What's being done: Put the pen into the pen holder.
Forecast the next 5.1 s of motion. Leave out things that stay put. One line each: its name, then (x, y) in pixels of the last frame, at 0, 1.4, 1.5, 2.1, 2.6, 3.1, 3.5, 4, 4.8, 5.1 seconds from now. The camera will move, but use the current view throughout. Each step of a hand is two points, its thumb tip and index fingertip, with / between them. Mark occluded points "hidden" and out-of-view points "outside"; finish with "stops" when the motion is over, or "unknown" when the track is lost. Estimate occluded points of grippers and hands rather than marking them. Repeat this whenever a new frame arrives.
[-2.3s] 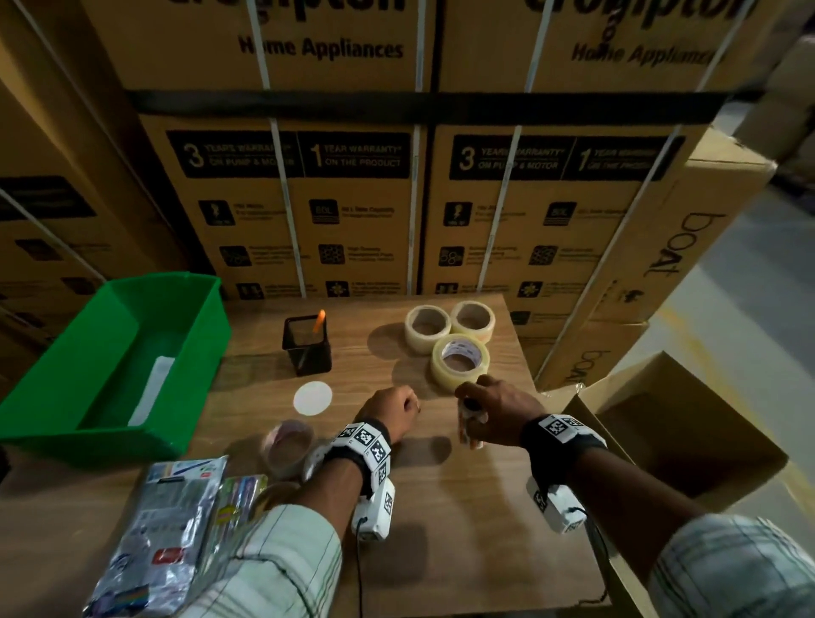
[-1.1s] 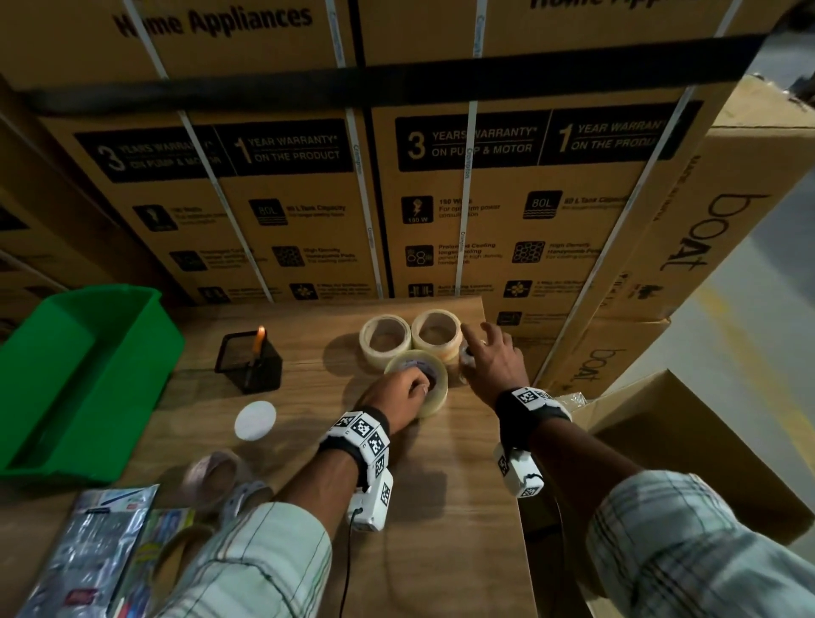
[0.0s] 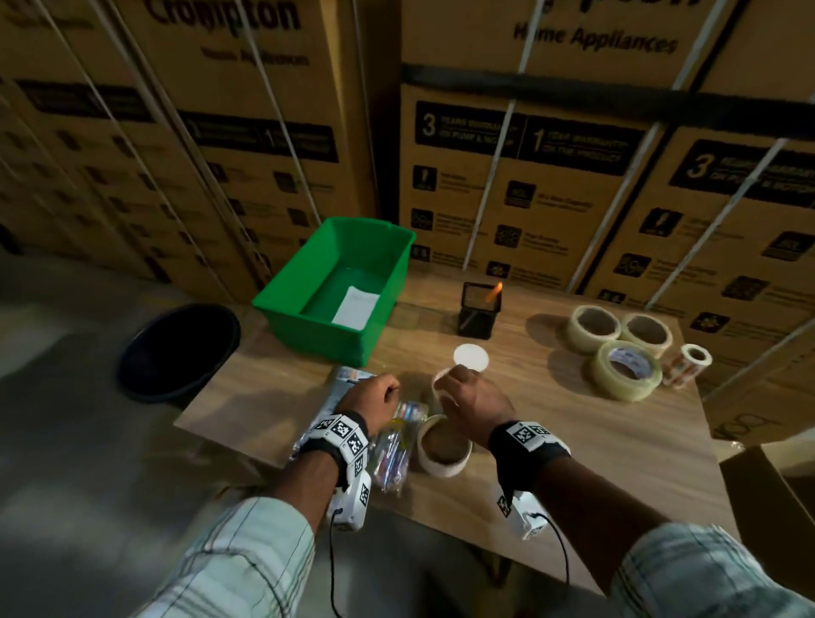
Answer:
small clear pen packet with yellow header: (396, 449) (401, 431) (400, 432) (389, 438) (403, 403) (415, 355) (448, 333) (458, 326) (466, 306) (468, 312)
left hand: (396, 392)/(398, 395) (364, 460)/(378, 451) (364, 463)/(377, 454) (385, 419)/(389, 431) (390, 411)/(393, 401) (386, 367)/(395, 352) (438, 367)/(425, 323) (447, 348)/(443, 319) (474, 328)/(460, 301) (467, 328)/(457, 305)
right hand: (446, 402)/(440, 390) (378, 511)/(388, 488) (384, 509)/(390, 487) (399, 455)/(397, 438) (404, 439)/(396, 412) (428, 345)/(430, 334) (449, 332)/(448, 329) (464, 332)/(470, 306) (489, 281)/(488, 284) (505, 284)/(512, 252)

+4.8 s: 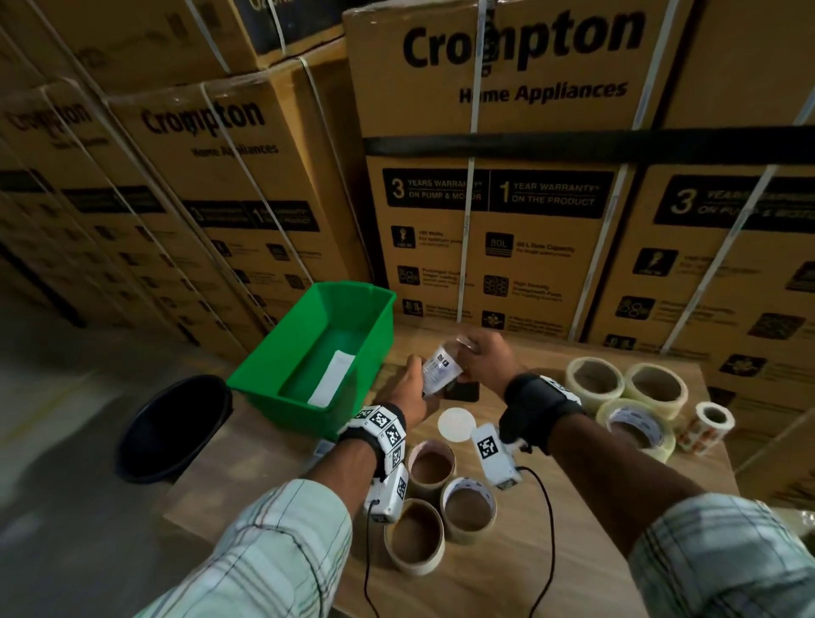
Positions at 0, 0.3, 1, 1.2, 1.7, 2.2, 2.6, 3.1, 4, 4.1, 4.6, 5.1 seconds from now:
small clear pen packet with yellow header: (438, 372) (444, 376) (448, 392) (449, 397) (441, 389) (446, 384) (448, 384) (449, 385) (439, 388) (437, 391) (433, 393) (431, 395)
red and blue pens: hidden hidden hidden hidden hidden hidden hidden (463, 380) (456, 337) (456, 343) (457, 354) (454, 360)
left hand: (439, 400)/(425, 371) (435, 399)/(426, 373) (429, 398)/(442, 375) (426, 395)/(443, 375) (421, 396)/(438, 375) (419, 383)/(443, 362) (416, 386)/(443, 369) (431, 402)/(438, 375) (419, 404)/(428, 378) (416, 407)/(429, 372) (421, 411)/(423, 392) (418, 415)/(421, 394)
right hand: (450, 350)/(452, 352) (469, 350)/(474, 316) (471, 404)/(471, 390) (470, 409)/(466, 392) (471, 396)/(462, 391) (470, 389)/(464, 385) (470, 387)/(470, 382) (485, 386)/(478, 379) (494, 313)/(481, 317) (492, 321)/(479, 325) (483, 341)/(472, 343) (480, 341)/(471, 343)

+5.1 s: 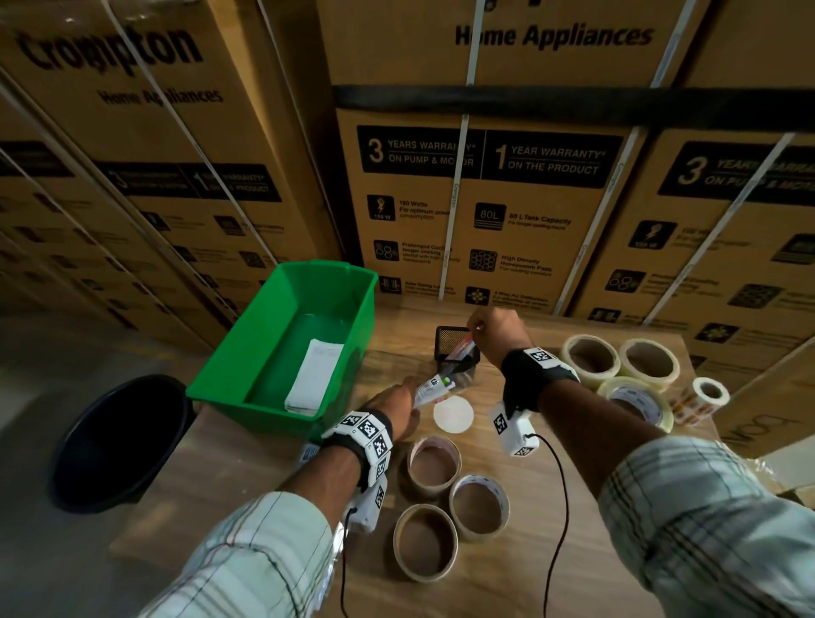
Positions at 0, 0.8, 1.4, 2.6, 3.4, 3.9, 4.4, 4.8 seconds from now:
small clear pen packet with yellow header: (430, 390) (427, 382) (440, 367) (438, 379) (424, 384) (430, 380) (446, 410) (473, 431)
red and blue pens: (458, 353) (446, 334) stops
green pen: hidden hidden hidden (474, 306) (442, 332) stops
left hand: (418, 413)/(417, 388) (412, 400)/(409, 378) (412, 384)/(423, 362) (422, 404)/(420, 372) (409, 398)/(411, 366) (418, 401)/(412, 370) (438, 409)/(445, 379) (466, 429)/(466, 414)
right hand: (480, 328)/(470, 331) (469, 314)/(446, 302) (467, 371)/(464, 363) (500, 278)/(491, 275) (461, 307)/(446, 308) (442, 335)/(439, 343) (454, 390)/(461, 355) (480, 420)/(484, 420)

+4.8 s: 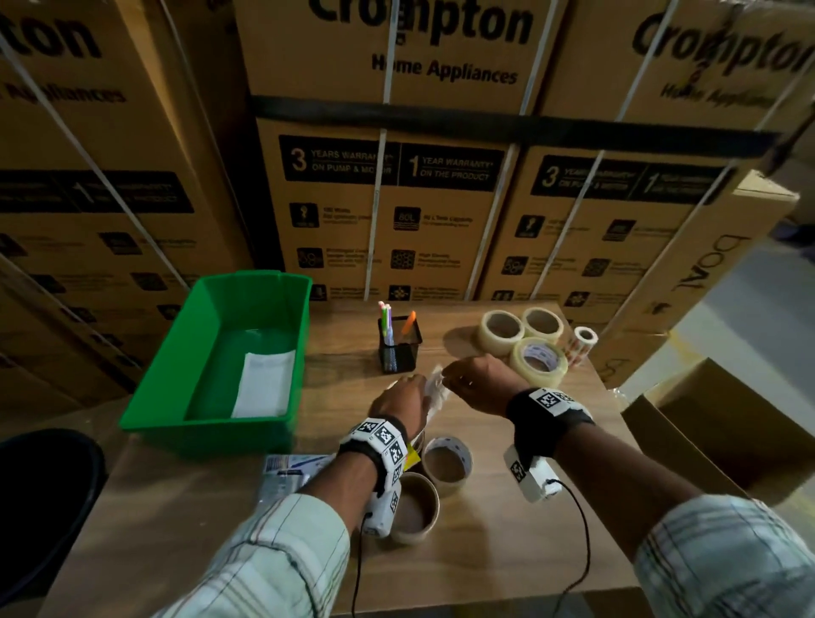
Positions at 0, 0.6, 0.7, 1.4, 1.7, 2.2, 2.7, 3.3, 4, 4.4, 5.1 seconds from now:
small clear pen packet with yellow header: (429, 401) (502, 420) (512, 435) (504, 478) stops
large silvery pen packet: (288, 479) (288, 479) (288, 479) (288, 479) (288, 479) (295, 514) (295, 508) (286, 495) (344, 431) (348, 386) (367, 366)
left hand: (430, 395)/(425, 384) (481, 436)/(482, 396) (490, 457)/(489, 417) (467, 495)/(463, 462) (367, 512)/(363, 484) (257, 565)/(242, 538) (250, 572)/(237, 555) (272, 530)/(275, 530) (370, 517)/(309, 429) (396, 475)/(320, 367) (370, 416)/(338, 342)
right hand: (443, 381)/(444, 383) (566, 434)/(564, 434) (567, 456)/(563, 450) (516, 488)/(519, 488) (415, 505)/(422, 501) (288, 559)/(286, 536) (297, 597)/(290, 562) (320, 550)/(311, 531) (336, 465)/(369, 482) (332, 406)/(359, 423) (348, 334)/(353, 366)

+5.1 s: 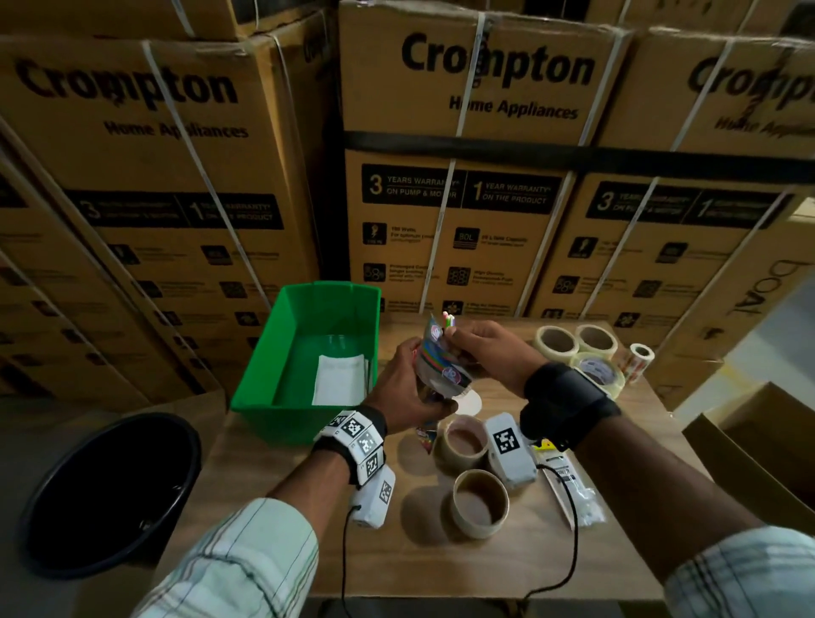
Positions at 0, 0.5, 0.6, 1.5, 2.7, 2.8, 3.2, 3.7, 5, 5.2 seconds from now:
large silvery pen packet: (441, 366) (460, 368) (461, 369) (458, 371) (468, 380) (467, 383) (468, 384) (479, 379) (456, 376) (454, 373)
teal and orange pens: hidden hidden hidden hidden hidden hidden hidden hidden (520, 312) (509, 287)
left hand: (457, 404)/(423, 340) (473, 401)/(460, 357) (476, 403)/(457, 350) (473, 409)/(443, 338) (492, 408)/(466, 352) (490, 411)/(470, 349) (500, 413)/(471, 349) (505, 405)/(490, 336) (485, 390)/(452, 365) (482, 388)/(446, 358)
right hand: (443, 329)/(447, 356) (471, 334)/(478, 355) (480, 343)/(483, 363) (479, 348)/(484, 365) (498, 379)/(483, 379) (495, 387)/(497, 391) (493, 393)/(490, 395) (507, 379)/(507, 386) (543, 287)/(535, 287) (530, 263)/(527, 261)

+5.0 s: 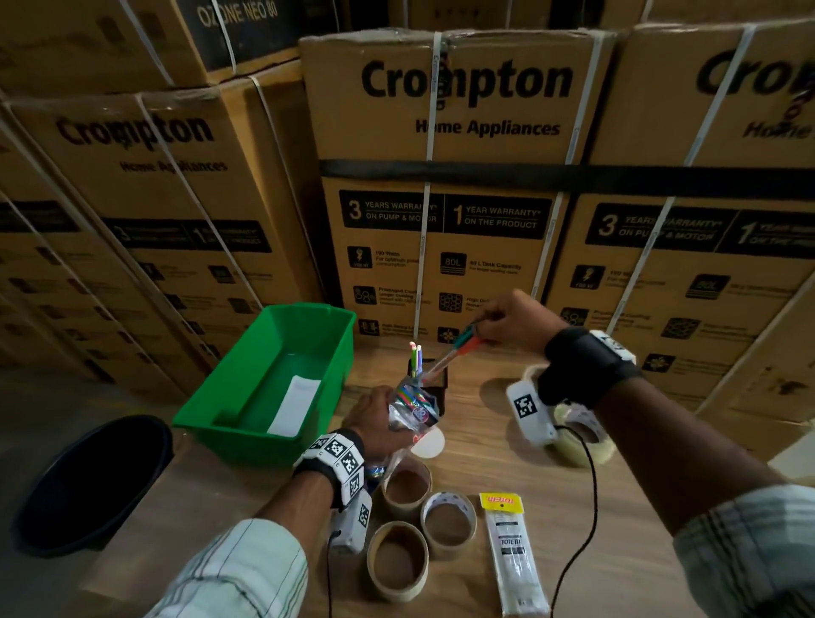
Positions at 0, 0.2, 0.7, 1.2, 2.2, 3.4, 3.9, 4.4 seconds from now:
large silvery pen packet: (410, 413) (407, 408) (404, 407) (406, 407) (445, 412) (410, 402) (404, 405) (399, 399)
teal and orange pens: (452, 353) (448, 323) (437, 362) (431, 363) stops
yellow and purple pens: hidden hidden hidden hidden hidden (458, 339) (438, 335) (440, 359)
left hand: (414, 436)/(397, 402) (410, 433)/(392, 394) (406, 431)/(390, 391) (412, 434)/(397, 388) (452, 439)/(452, 372) (414, 411)/(402, 382) (408, 418)/(398, 392) (412, 411)/(399, 384)
right hand: (474, 328)/(471, 327) (469, 299)/(468, 297) (450, 345)/(446, 348) (451, 347)/(442, 352) (448, 423)/(437, 422) (471, 324)/(465, 320) (451, 326)/(447, 323) (451, 346)/(444, 344)

